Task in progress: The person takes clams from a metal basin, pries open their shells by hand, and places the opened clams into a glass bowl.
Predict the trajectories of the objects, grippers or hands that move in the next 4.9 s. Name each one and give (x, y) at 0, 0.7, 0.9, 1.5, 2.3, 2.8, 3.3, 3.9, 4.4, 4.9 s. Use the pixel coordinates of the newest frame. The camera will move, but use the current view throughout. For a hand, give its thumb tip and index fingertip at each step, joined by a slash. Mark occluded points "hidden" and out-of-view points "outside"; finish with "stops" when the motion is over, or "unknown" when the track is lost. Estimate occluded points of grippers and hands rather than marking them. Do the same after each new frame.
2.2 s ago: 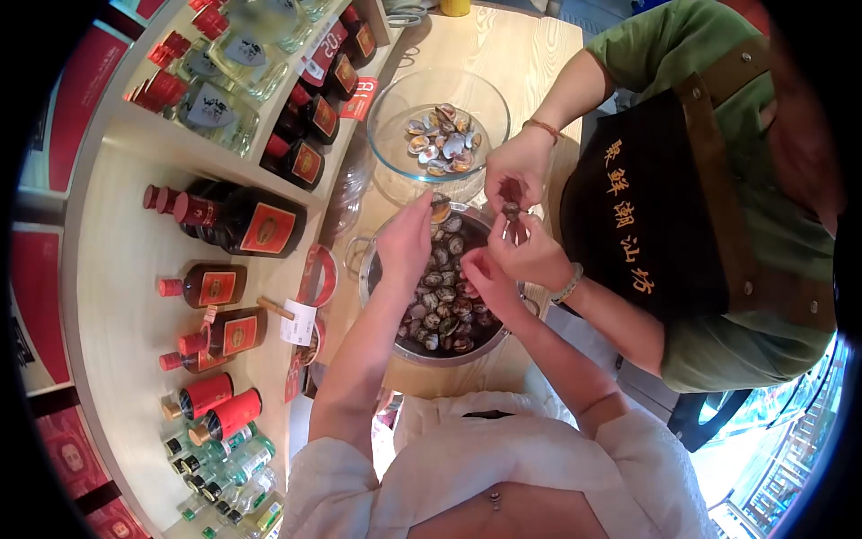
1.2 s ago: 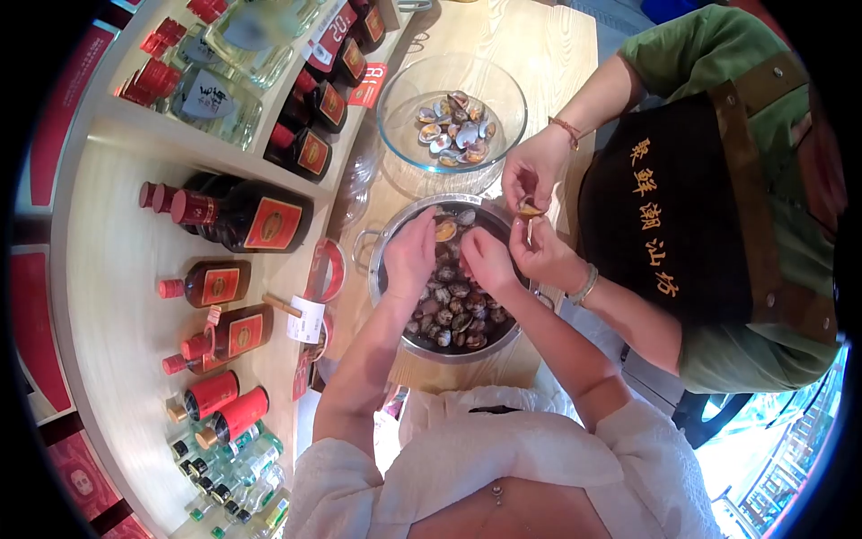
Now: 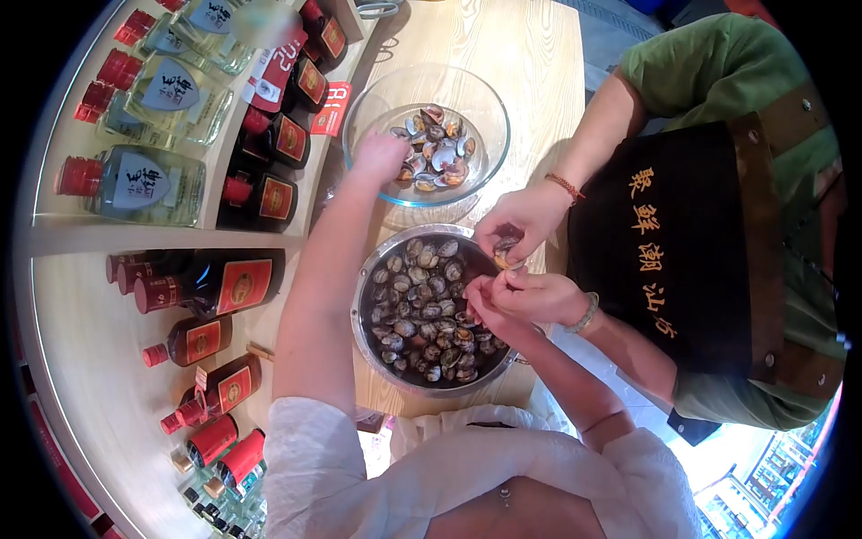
ribbed clam with orange flesh: hidden hidden hidden hidden (428, 355) (427, 344) (427, 351) (402, 257) (461, 163) (462, 169)
left hand: (396, 161)/(396, 162) (368, 248)/(364, 241) (381, 343)/(379, 335) (398, 375)/(399, 368) (410, 353)/(419, 329) (403, 351)/(414, 326) (412, 355)/(419, 332) (392, 267)/(395, 239) (470, 145)/(467, 146) (468, 157)/(464, 163)
right hand: (469, 292)/(469, 299) (467, 309)/(470, 301) (462, 299)/(458, 290) (418, 304)/(417, 300) (451, 369)/(446, 362) (433, 357)/(441, 355) (440, 356)/(451, 357) (463, 352)/(464, 342) (484, 341)/(484, 332) (467, 340)/(469, 334)

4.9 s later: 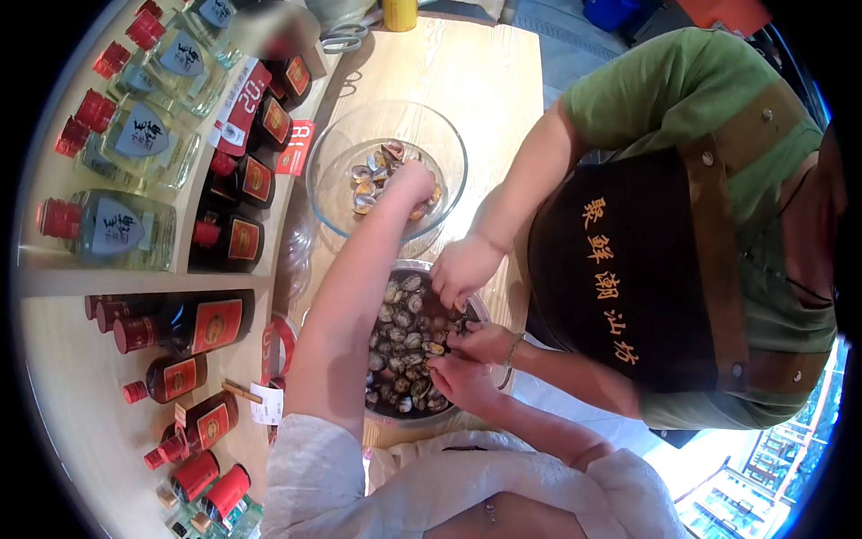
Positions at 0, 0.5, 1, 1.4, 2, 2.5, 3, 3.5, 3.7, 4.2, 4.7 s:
left hand: (428, 191)/(425, 197) (421, 182)/(415, 177) (350, 321)/(347, 316) (419, 352)/(418, 348) (417, 353)/(414, 357) (410, 378)/(401, 366) (411, 375)/(412, 362) (414, 370)/(405, 361) (411, 368)/(402, 358) (415, 372)/(410, 358) (408, 380)/(408, 373)
right hand: (433, 371)/(434, 365) (436, 376)/(438, 369) (429, 404)/(430, 397) (436, 423)/(437, 416) (449, 388)/(452, 366) (426, 372)/(418, 351) (429, 372)/(417, 371) (424, 360)/(429, 354) (422, 359)/(427, 351) (426, 364)/(425, 352) (416, 385)/(414, 381)

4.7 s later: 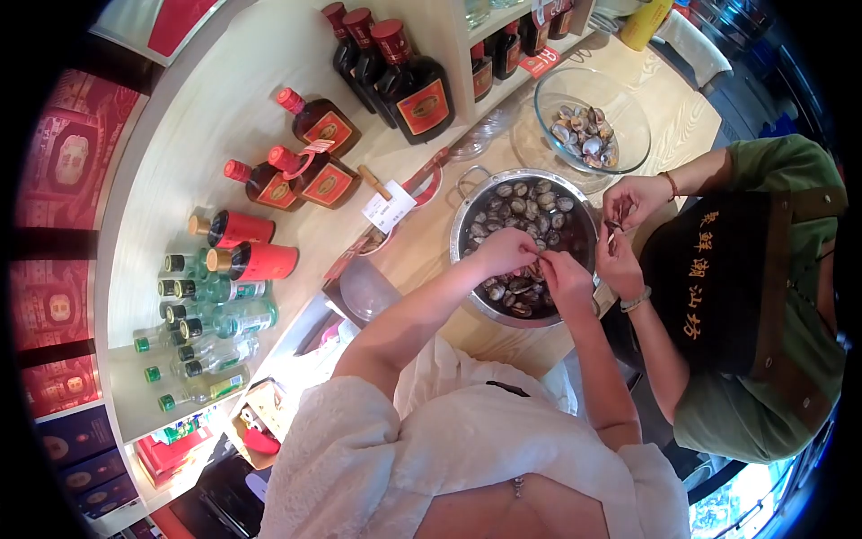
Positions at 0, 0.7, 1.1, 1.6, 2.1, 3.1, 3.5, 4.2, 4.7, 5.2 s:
ribbed brown clam: (540, 252) (537, 260) (539, 255) (553, 210) (572, 105) hidden hidden hidden hidden hidden
left hand: (536, 259)/(534, 257) (530, 250)/(530, 246) (531, 245)/(531, 235) (545, 199)/(544, 190) (570, 97)/(568, 96) (570, 128)/(566, 124) (492, 220)/(490, 213) (500, 234)/(494, 218) (506, 230)/(515, 232) (527, 250)/(531, 238)
right hand: (546, 261)/(549, 255) (546, 266)/(547, 268) (550, 258)/(540, 267) (557, 263)/(563, 259) (562, 267)/(568, 259) (580, 270)/(584, 261) (576, 275)/(578, 269) (543, 291)/(547, 287) (538, 266)/(545, 251) (544, 243)/(527, 256)

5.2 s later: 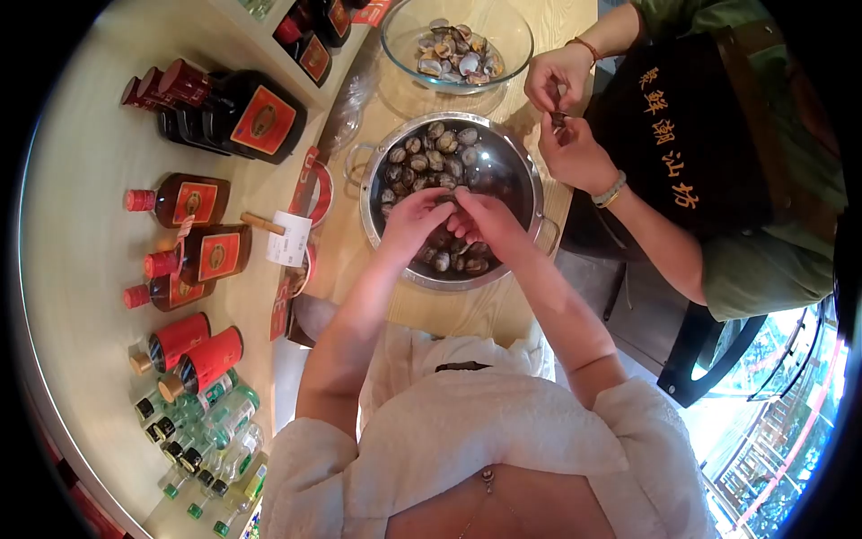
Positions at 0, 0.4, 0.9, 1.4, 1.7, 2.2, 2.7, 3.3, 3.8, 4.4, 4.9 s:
dark ribbed clam: (448, 199) (447, 198) (451, 205) (449, 213) (450, 218) (449, 226) (449, 230) (465, 241) hidden hidden hidden
left hand: (448, 207)/(447, 191) (448, 206)/(451, 181) (451, 216)/(457, 194) (443, 220)/(455, 197) (444, 222)/(453, 202) (445, 230)/(455, 212) (441, 230)/(451, 211) (454, 244)/(459, 221) (446, 243)/(452, 231) stops
right hand: (462, 191)/(451, 213) (463, 214)/(459, 195) (461, 223)/(462, 201) (458, 229)/(459, 207) (457, 233)/(456, 209) (456, 240)/(457, 220) (454, 243)/(453, 222) (505, 257)/(506, 233) (506, 262)/(503, 241) (511, 243)/(498, 235) (500, 271)/(503, 250)

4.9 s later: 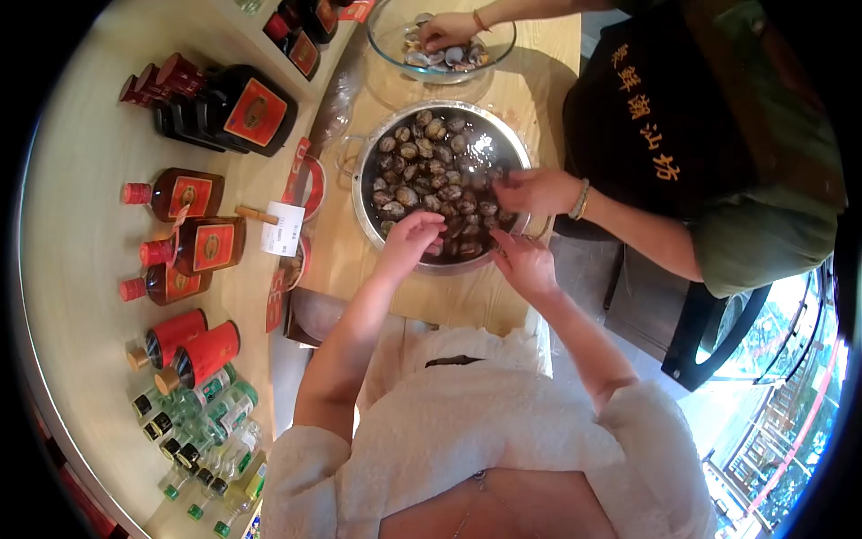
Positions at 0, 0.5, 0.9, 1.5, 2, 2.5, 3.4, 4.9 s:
ribbed brown clam: hidden hidden (453, 227) (446, 230) (448, 231) (444, 222) (442, 204) (436, 181)
left hand: (437, 226)/(442, 220) (434, 228)/(442, 219) (452, 244)/(456, 229) (439, 241)/(438, 224) (442, 242)/(440, 223) (434, 223)/(444, 220) (425, 203)/(440, 202) (429, 194)/(426, 173)
right hand: (493, 252)/(495, 230) (483, 260)/(487, 238) (471, 217)/(446, 214) (453, 245)/(447, 220) (454, 247)/(446, 226) (456, 215)/(440, 213) (468, 182)/(470, 173) (456, 179)/(455, 165)

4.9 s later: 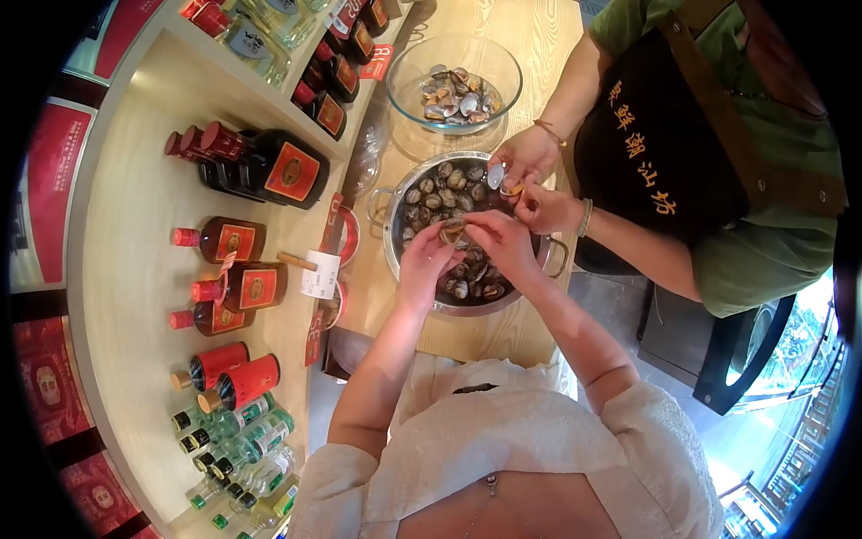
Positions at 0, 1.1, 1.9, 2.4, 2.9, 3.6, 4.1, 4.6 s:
ribbed brown clam: (454, 232) (459, 235) (429, 173) (435, 87) (433, 99) hidden hidden hidden
left hand: (449, 244)/(446, 225) (449, 244)/(454, 232) (417, 179)/(427, 175) (428, 80)/(431, 85) (421, 93)/(424, 98) (405, 223)/(408, 218) (436, 244)/(438, 240) (449, 251)/(447, 239)
right hand: (472, 230)/(470, 217) (480, 235)/(473, 232) (488, 235)/(491, 236) (505, 259)/(507, 260) (505, 258)/(507, 258) (477, 242)/(479, 222) (464, 235)/(462, 219) (459, 239)/(454, 245)

